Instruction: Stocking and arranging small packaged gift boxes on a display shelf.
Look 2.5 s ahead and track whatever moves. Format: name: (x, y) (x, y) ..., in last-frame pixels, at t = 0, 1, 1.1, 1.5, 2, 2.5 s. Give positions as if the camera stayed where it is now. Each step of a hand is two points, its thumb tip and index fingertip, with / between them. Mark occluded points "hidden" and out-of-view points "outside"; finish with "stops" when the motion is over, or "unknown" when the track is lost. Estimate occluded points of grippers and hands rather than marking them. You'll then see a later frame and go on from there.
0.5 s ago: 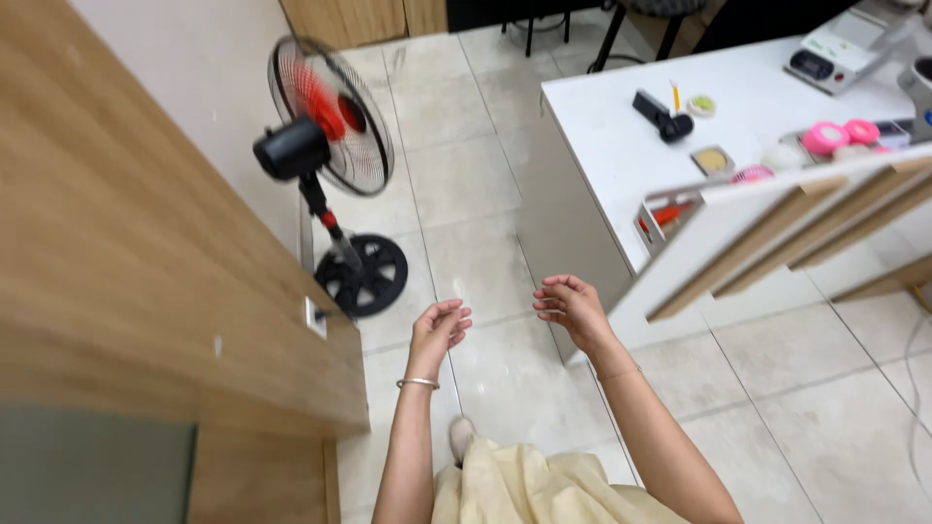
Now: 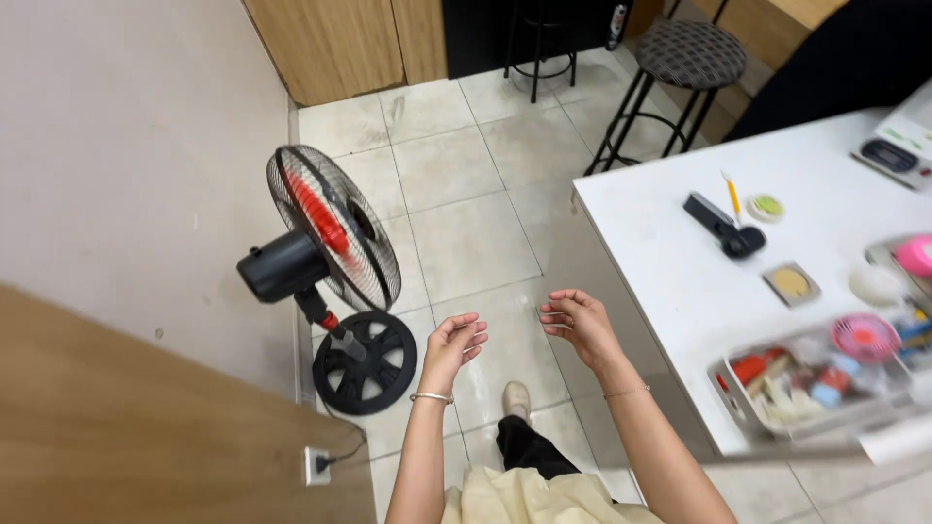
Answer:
left hand: (472, 323)/(476, 316) (470, 61)/(476, 64) (472, 44)/(477, 48) (503, 0)/(508, 5) outside outside
right hand: (556, 297)/(552, 294) (544, 61)/(543, 63) (544, 45)/(543, 46) (570, 12)/(569, 12) outside outside

